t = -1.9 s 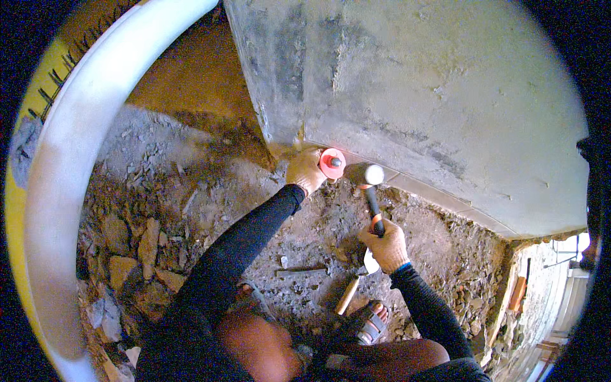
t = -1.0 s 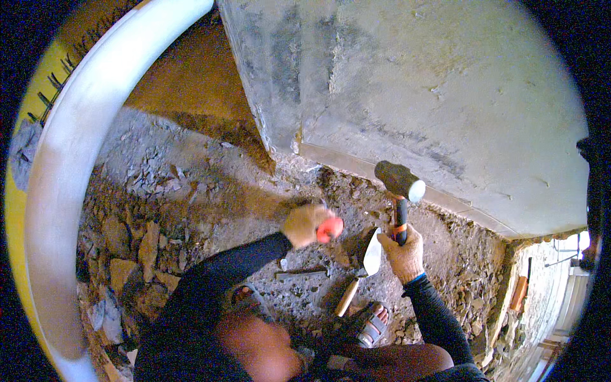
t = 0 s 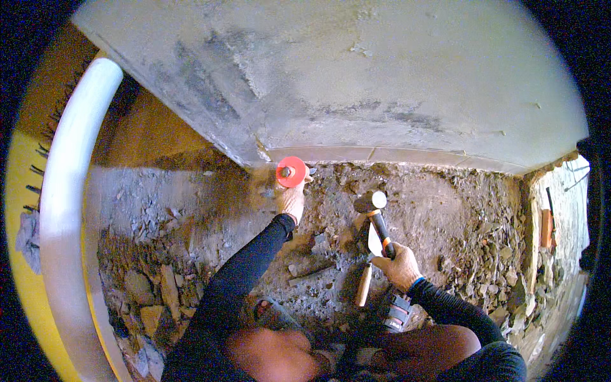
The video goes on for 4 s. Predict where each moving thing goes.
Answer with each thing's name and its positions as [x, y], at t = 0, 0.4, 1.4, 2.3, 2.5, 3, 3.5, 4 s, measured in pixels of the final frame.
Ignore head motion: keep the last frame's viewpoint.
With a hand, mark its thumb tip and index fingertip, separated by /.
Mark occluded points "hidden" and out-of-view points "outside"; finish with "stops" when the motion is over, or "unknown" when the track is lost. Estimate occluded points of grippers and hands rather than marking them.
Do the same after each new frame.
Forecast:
chisel with red hand guard: [291, 173] [318, 197] [314, 191] [321, 194] [322, 192] [320, 181] [321, 165] [295, 189]
club hammer with black and orange handle: [376, 220] [374, 236] [338, 227] [344, 230] [349, 241] [346, 223] [361, 180] [367, 209]
left hand: [305, 179]/[303, 174] [316, 198]/[321, 185] [315, 194]/[313, 177] [323, 201]/[325, 181] [324, 198]/[323, 176] [322, 184]/[317, 168] [331, 168]/[326, 159] [299, 198]/[299, 190]
right hand: [375, 260]/[386, 261] [365, 249]/[377, 245] [356, 239]/[364, 233] [363, 243]/[370, 236] [363, 242]/[369, 234] [362, 235]/[370, 228] [362, 202]/[374, 202] [374, 246]/[385, 245]

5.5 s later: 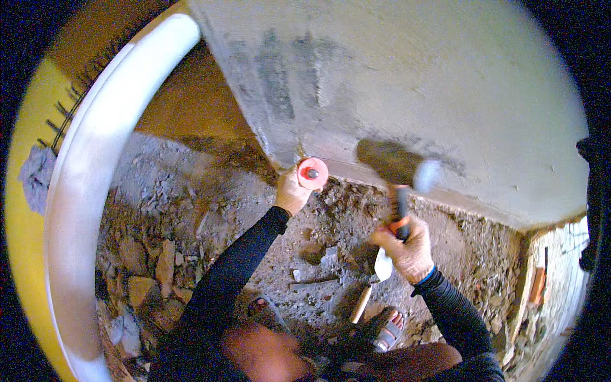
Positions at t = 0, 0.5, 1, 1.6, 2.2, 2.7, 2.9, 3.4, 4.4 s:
chisel with red hand guard: [312, 174] [315, 175] [321, 191] [320, 173] [320, 183] [322, 179] stops
club hammer with black and orange handle: [399, 190] [362, 181] [350, 200] [383, 180] [379, 188] [361, 208] [423, 227] [448, 234] [428, 196]
left hand: [317, 182]/[310, 166] [322, 178]/[317, 165] [329, 187]/[324, 176] [328, 177]/[322, 166] [326, 185]/[320, 170] [325, 181]/[323, 168] [326, 183]/[321, 167] [330, 181]/[326, 166] [333, 183]/[326, 167]
right hand: [375, 236]/[383, 234] [358, 224]/[369, 224] [357, 224]/[367, 223] [369, 209]/[379, 213] [367, 228]/[375, 229] [362, 234]/[373, 233] [372, 228]/[377, 226] [378, 221]/[381, 219] [383, 222]/[390, 221]

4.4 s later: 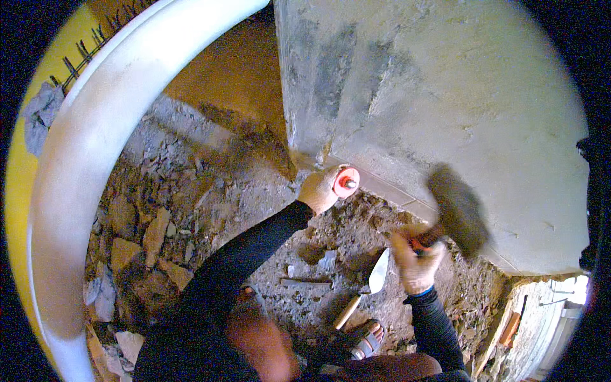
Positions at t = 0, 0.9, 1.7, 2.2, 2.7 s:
chisel with red hand guard: [345, 182] [341, 179] [330, 173] [320, 247] [337, 261]
club hammer with black and orange handle: [443, 225] [400, 208] [421, 231] [350, 277] [365, 299]
left hand: [348, 187]/[344, 170] [345, 183]/[343, 171] [336, 182]/[336, 175] [309, 239]/[311, 233] [380, 201]/[384, 199]
right hand: [392, 239]/[399, 239] [382, 239]/[388, 242] [381, 256]/[386, 259] [340, 312]/[348, 303] [418, 356]/[419, 361]

